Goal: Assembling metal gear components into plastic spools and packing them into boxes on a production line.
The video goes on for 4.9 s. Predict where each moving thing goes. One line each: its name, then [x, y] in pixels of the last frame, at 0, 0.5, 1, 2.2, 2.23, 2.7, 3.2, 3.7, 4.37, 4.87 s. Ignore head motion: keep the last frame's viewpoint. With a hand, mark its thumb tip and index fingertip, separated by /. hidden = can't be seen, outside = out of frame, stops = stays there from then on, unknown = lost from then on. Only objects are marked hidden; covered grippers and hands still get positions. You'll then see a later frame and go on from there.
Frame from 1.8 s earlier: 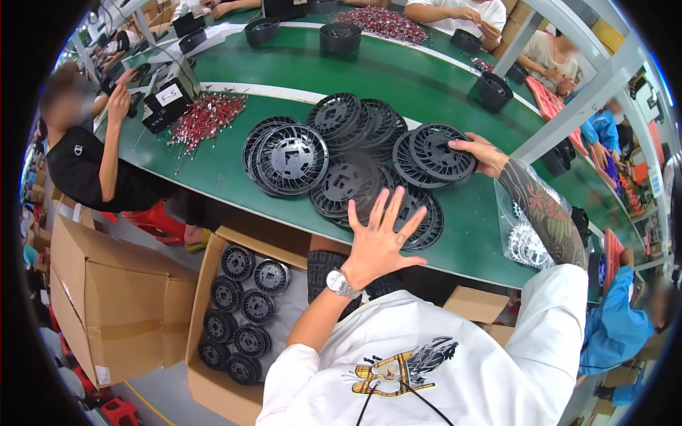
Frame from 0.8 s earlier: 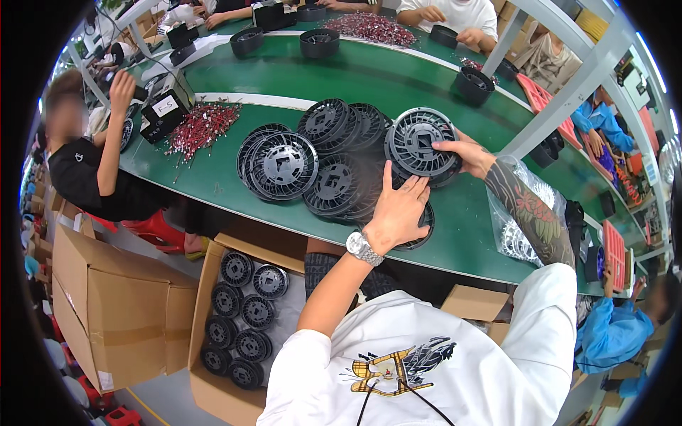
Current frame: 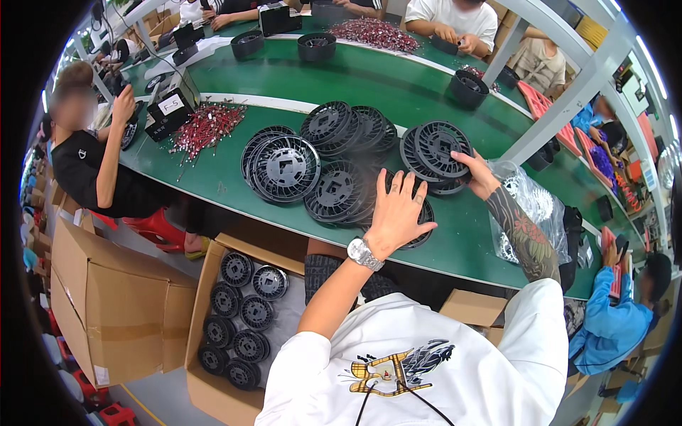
stack of black plastic discs: [438, 155] [455, 146] [431, 160] [426, 154] [426, 154] [419, 162] stops
black slotted plastic disc: [286, 168] [286, 168] [286, 168] [286, 168] [286, 168] [286, 168] [286, 168] [263, 220] [272, 166] [248, 175]
left hand: [431, 224]/[423, 182] [426, 228]/[418, 194] [429, 232]/[427, 193] [446, 225]/[432, 191] [446, 223]/[433, 189] [406, 240]/[381, 201] [441, 227]/[443, 192] [273, 215]/[240, 207] [279, 157]/[251, 145] [245, 172]/[228, 165]
right hand: [453, 152]/[455, 144] [465, 156]/[481, 125] [440, 186]/[421, 177] [428, 135]/[433, 130] [431, 136]/[436, 131] [426, 142]/[431, 138] [505, 208]/[502, 201] [561, 226]/[570, 221] [551, 221]/[559, 211] [554, 216]/[563, 207]

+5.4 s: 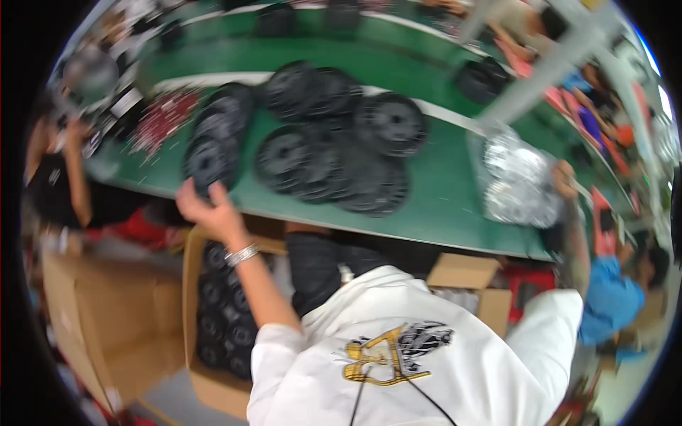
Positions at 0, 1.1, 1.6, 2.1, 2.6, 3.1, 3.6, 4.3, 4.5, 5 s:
black slotted plastic disc: [210, 164] [220, 164] [213, 172] [222, 163] [220, 164] [220, 162] [219, 162] [219, 162] [220, 163] [216, 182]
clear plastic bag: [516, 178] [557, 152] [534, 173] [547, 187] [547, 187] [544, 158] [558, 185] [606, 158] [605, 118] [526, 100]
pile of silver gears: [516, 183] [532, 169] [520, 193] [520, 193] [520, 193] [523, 180] [506, 189] stops
left hand: [221, 182]/[197, 179] [237, 174]/[211, 168] [244, 171]/[215, 163] stops
right hand: [575, 166]/[578, 170] [610, 110]/[609, 115] [583, 145]/[595, 138] [452, 205]/[451, 186] [562, 167]/[599, 148] [581, 104]/[580, 108] [603, 135]/[604, 141] [651, 126]/[653, 131] [646, 129]/[648, 134] [537, 130]/[546, 135]

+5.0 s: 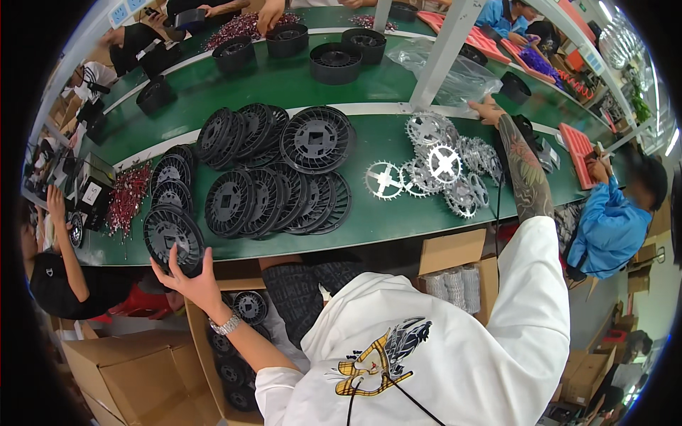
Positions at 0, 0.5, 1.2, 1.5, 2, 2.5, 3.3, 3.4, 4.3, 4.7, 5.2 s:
black slotted plastic disc: [174, 241] [341, 256] [372, 245] [367, 243] [375, 226] [385, 243] [387, 243] [390, 238] [358, 223] [353, 228] [348, 231]
clear plastic bag: [448, 72] [424, 68] stops
silver metal gear: [384, 180] [384, 180] [372, 174] [377, 152] [417, 150] [420, 155] [405, 183] [404, 181] [354, 221] [352, 226] [347, 231]
left hand: [204, 248]/[174, 243] [354, 300]/[334, 270] [385, 271]/[338, 242] [373, 271]/[343, 247] [366, 255]/[357, 235] [361, 258]/[360, 240] [360, 254]/[377, 245] [364, 255]/[368, 238] [372, 263]/[341, 215] [365, 252]/[338, 219] [361, 255]/[339, 222]
right hand: [468, 98]/[479, 100] [461, 87]/[465, 83] [393, 177]/[392, 172] [405, 153]/[404, 145] [444, 157]/[442, 147] [443, 164]/[443, 152] [433, 197]/[430, 186] [432, 196]/[429, 185] [394, 222]/[387, 213] [391, 229]/[383, 219] [387, 233]/[383, 221]

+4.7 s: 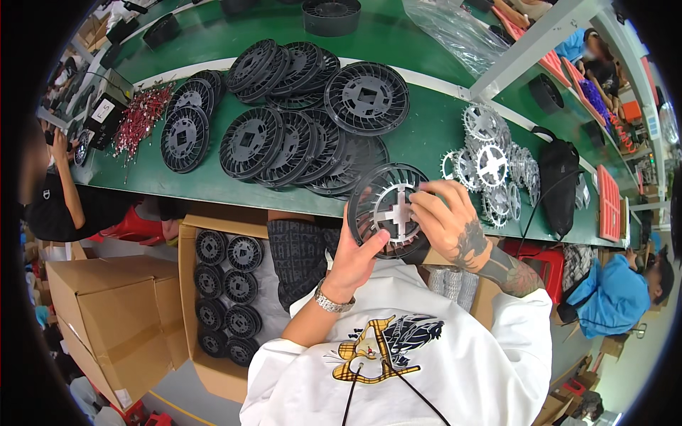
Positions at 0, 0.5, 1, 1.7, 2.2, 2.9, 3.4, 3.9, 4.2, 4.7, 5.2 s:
black slotted plastic disc: [390, 210] [387, 215] [379, 211] [398, 39] [391, 38] [381, 25] stops
silver metal gear: [399, 214] [392, 219] [384, 216] [401, 37] [390, 35] [381, 23] stops
black slotted plastic disc: hidden [369, 97] [369, 97] [369, 97] [369, 97] [370, 89] [385, 93] [428, 205] [424, 206] [425, 202] [415, 208]
silver metal gear: hidden hidden hidden hidden hidden [491, 165] [492, 173] [505, 142] [505, 146] [517, 145] [431, 204]
left hand: [386, 234]/[365, 189] [382, 236]/[365, 193] [377, 234]/[361, 192] [346, 219]/[307, 173] [375, 183]/[379, 157] [376, 131]/[385, 114] [382, 140]/[389, 124] [409, 246]/[419, 237] [407, 247]/[415, 235] [435, 243]/[448, 223] [378, 220]/[392, 210]
right hand: [421, 216]/[416, 204] [415, 219]/[416, 206] [409, 220]/[410, 190] [423, 50]/[420, 40] [403, 32]/[418, 39] [505, 174]/[507, 163] [493, 172]/[499, 168] [522, 146]/[522, 126] [519, 155]/[517, 138] [533, 155]/[532, 144] [450, 205]/[445, 196]

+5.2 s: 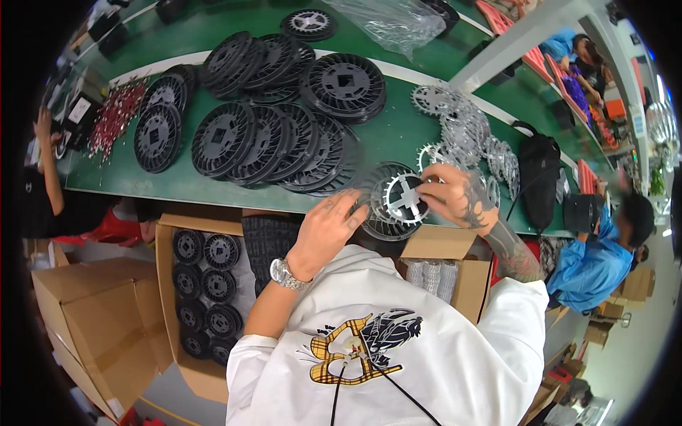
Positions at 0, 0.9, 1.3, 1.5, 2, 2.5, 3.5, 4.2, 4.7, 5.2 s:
black slotted plastic disc: [390, 202] [382, 202] [385, 204] [385, 207] [377, 205] [385, 208] [393, 41] [358, 26] stops
silver metal gear: [406, 198] [382, 198] [389, 203] [389, 208] [380, 205] [386, 207] [395, 38] [358, 24] stops
black slotted plastic disc: [344, 83] [344, 83] [344, 83] [344, 83] [344, 83] [344, 83] [346, 83] [402, 196] stops
left hand: [352, 216]/[366, 206] [371, 245]/[367, 218] [371, 243]/[363, 219] [370, 244]/[363, 220] [371, 245]/[362, 220] [369, 243]/[361, 221] [357, 117]/[357, 104] [376, 230]/[383, 224] [375, 227]/[382, 214] [384, 233]/[383, 216]
right hand: [426, 199]/[421, 190] [410, 209]/[403, 199] [407, 209]/[404, 197] [410, 218]/[406, 198] [402, 237]/[391, 183] [400, 246]/[383, 181] [375, 58]/[397, 35] [441, 97]/[442, 91] [438, 117]/[434, 120] [429, 96]/[428, 86]

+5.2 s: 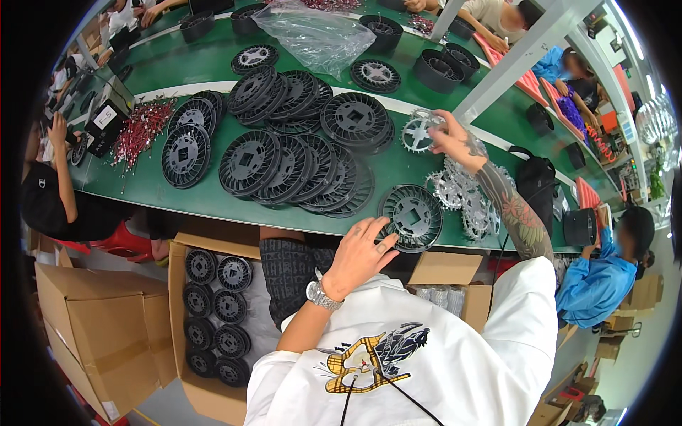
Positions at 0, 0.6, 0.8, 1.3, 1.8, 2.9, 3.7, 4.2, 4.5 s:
black slotted plastic disc: [410, 218] [406, 215] [406, 220] [404, 219] [403, 219] [403, 220] [402, 218] [405, 140] [405, 76]
silver metal gear: [422, 132] [426, 150] [414, 204] [409, 217] [407, 219] [408, 219] [403, 217] [407, 115] [406, 75]
left hand: [395, 253]/[394, 237] [392, 252]/[386, 233] [395, 254]/[384, 231] [396, 256]/[384, 231] [394, 256]/[384, 232] [395, 257]/[384, 232] [373, 251]/[369, 239] [251, 204]/[242, 180] [250, 202]/[248, 186]
right hand: [433, 128]/[432, 119] [445, 152]/[447, 145] [433, 204]/[432, 196] [427, 221]/[425, 212] [426, 221]/[421, 212] [425, 223]/[421, 213] [400, 268]/[385, 209] [413, 184]/[403, 126] [392, 82]/[415, 67]

